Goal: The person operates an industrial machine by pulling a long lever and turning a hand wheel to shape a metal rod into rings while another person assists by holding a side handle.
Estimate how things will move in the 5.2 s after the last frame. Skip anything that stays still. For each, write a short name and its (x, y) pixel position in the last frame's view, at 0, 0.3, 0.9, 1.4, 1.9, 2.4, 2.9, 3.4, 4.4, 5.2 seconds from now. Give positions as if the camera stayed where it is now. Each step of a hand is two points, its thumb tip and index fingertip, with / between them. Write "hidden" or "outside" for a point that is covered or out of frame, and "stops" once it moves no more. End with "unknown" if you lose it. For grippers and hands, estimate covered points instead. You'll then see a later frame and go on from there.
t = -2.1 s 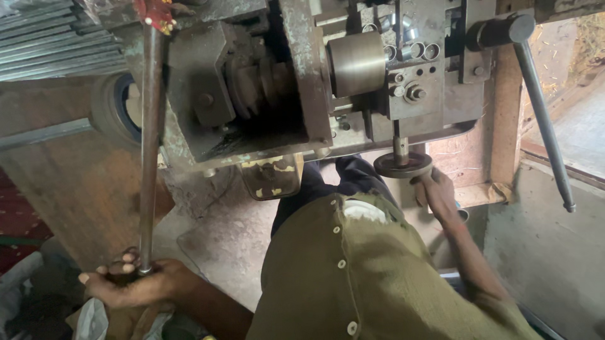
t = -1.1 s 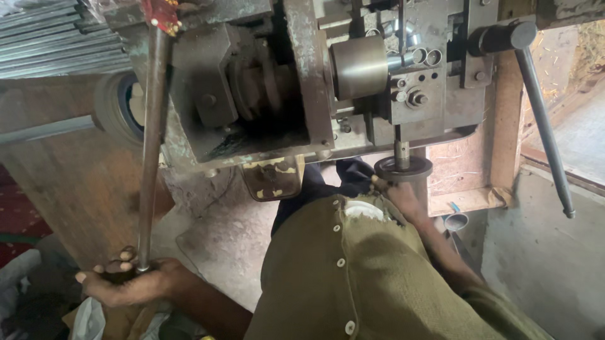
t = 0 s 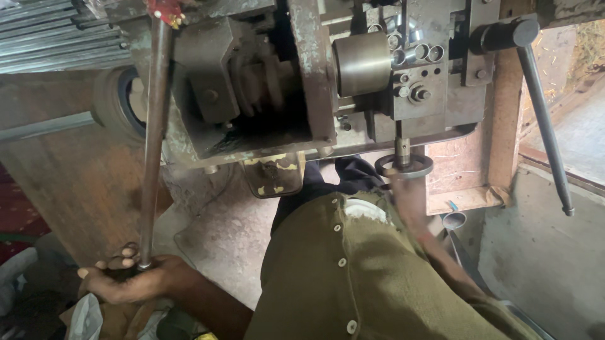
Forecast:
left hand: (115, 257)/(87, 273) (111, 256)/(78, 263) (116, 258)/(86, 269) (108, 261)/(80, 263) (110, 256)/(83, 270) (108, 258)/(80, 268) (129, 256)/(102, 273) (110, 265)/(84, 261) (113, 259)/(87, 272) (129, 254)/(100, 271)
right hand: (392, 170)/(390, 177) (417, 172)/(410, 173) (361, 168)/(366, 168) (385, 175)/(382, 174) (447, 161)/(414, 167) (381, 170)/(388, 169) (371, 174)/(373, 179) (396, 178)/(387, 168) (447, 159)/(415, 170) (376, 181)/(373, 180)

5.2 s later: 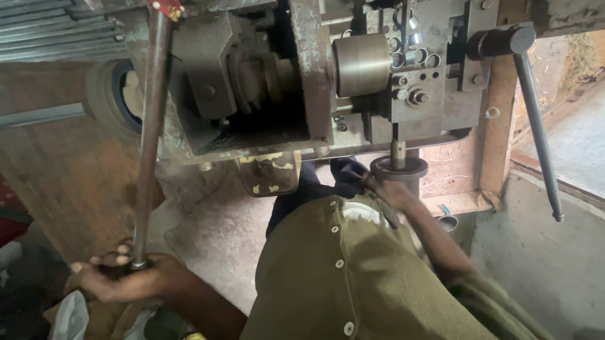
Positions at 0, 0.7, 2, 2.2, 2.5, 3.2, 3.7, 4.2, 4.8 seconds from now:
left hand: (121, 253)/(91, 270) (102, 260)/(67, 269) (103, 260)/(74, 260) (103, 263)/(75, 262) (128, 254)/(90, 268) (89, 274)/(68, 268) (106, 266)/(79, 263) (105, 255)/(75, 270) (123, 250)/(87, 272)
right hand: (372, 182)/(369, 181) (385, 171)/(384, 162) (401, 165)/(399, 167) (391, 187)/(381, 188) (393, 174)/(384, 164) (383, 175)/(385, 168) (441, 162)/(409, 166) (382, 176)/(389, 173) (379, 177)/(377, 174)

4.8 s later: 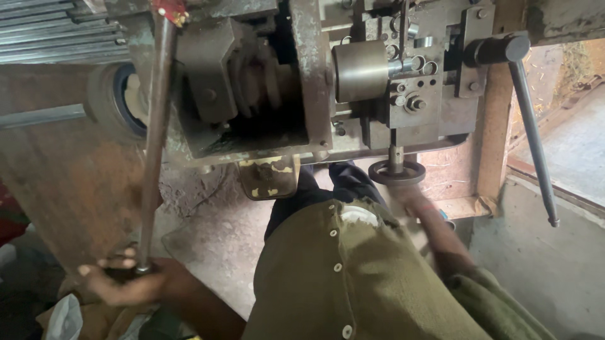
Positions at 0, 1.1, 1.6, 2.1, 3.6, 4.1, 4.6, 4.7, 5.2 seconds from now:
long metal lever with red cloth: (155, 137) (144, 138) stops
left hand: (122, 251)/(85, 273) (102, 263)/(69, 266) (100, 256)/(68, 270) (99, 258)/(67, 265) (96, 274)/(69, 264) (104, 260)/(72, 270) (107, 257)/(78, 270) (120, 253)/(87, 274) (75, 279)/(78, 259)
right hand: (377, 178)/(375, 175) (435, 167)/(407, 165) (429, 168)/(406, 178) (404, 187)/(394, 190) (436, 164)/(407, 169) (386, 178)/(390, 175) (374, 186)/(371, 189) (372, 174)/(370, 173) (405, 181)/(394, 174)

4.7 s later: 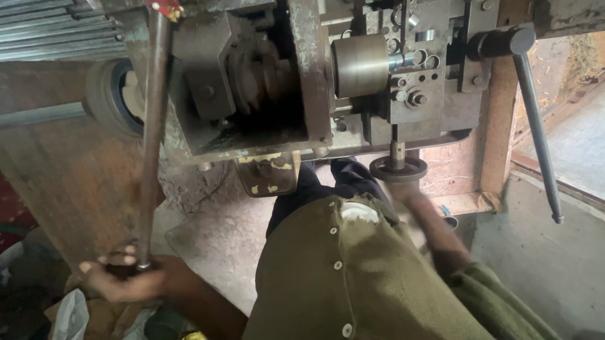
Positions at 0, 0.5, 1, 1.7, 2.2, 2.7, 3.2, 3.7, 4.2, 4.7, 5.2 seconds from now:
left hand: (122, 251)/(89, 271) (77, 276)/(81, 255) (102, 256)/(71, 261) (104, 256)/(76, 268) (105, 256)/(75, 269) (95, 267)/(88, 258) (109, 264)/(78, 265) (102, 265)/(79, 259) (112, 253)/(81, 274) (122, 254)/(94, 271) (104, 261)/(75, 260)
right hand: (375, 174)/(373, 173) (408, 181)/(397, 174) (432, 172)/(410, 170) (410, 171)/(402, 176) (392, 193)/(387, 180) (366, 182)/(367, 188) (395, 171)/(392, 171) (443, 165)/(411, 171) (367, 175)/(370, 172) (372, 178)/(375, 177) (406, 184)/(398, 184)

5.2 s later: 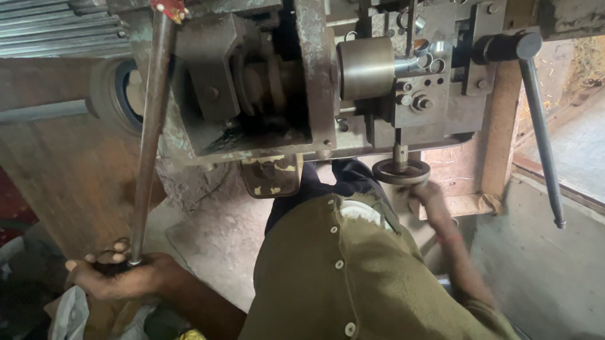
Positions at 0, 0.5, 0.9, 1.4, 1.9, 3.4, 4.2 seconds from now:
left hand: (105, 257)/(75, 256) (104, 256)/(74, 258) (101, 253)/(68, 261) (110, 252)/(81, 267) (115, 255)/(85, 271) (102, 258)/(70, 259) (115, 248)/(79, 267)
right hand: (408, 184)/(399, 183) (434, 169)/(411, 163) (444, 170)/(412, 177) (380, 177)/(376, 171) (378, 176)/(375, 174) (447, 167)/(412, 174) (394, 191)/(387, 190)

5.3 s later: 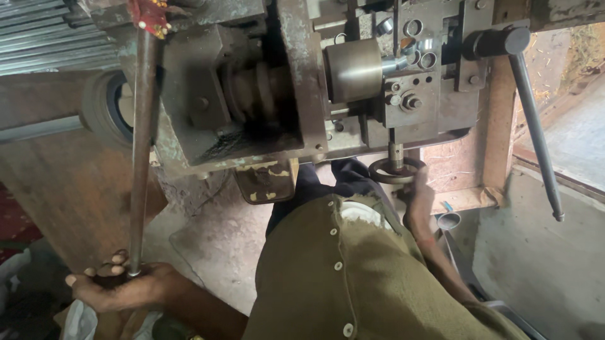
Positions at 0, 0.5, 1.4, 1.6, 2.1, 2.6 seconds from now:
long metal lever with red cloth: (142, 144) (143, 142) (149, 142) (155, 141) (163, 143) (171, 147)
left hand: (96, 275)/(73, 268) (74, 283)/(90, 270) (127, 261)/(99, 282) (137, 259)/(101, 283) (149, 263)/(120, 283) (163, 271)/(138, 282)
right hand: (422, 170)/(402, 170) (444, 164)/(411, 176) (377, 180)/(380, 170) (396, 172)/(397, 163) (376, 178)/(374, 169) (372, 177)/(372, 167)

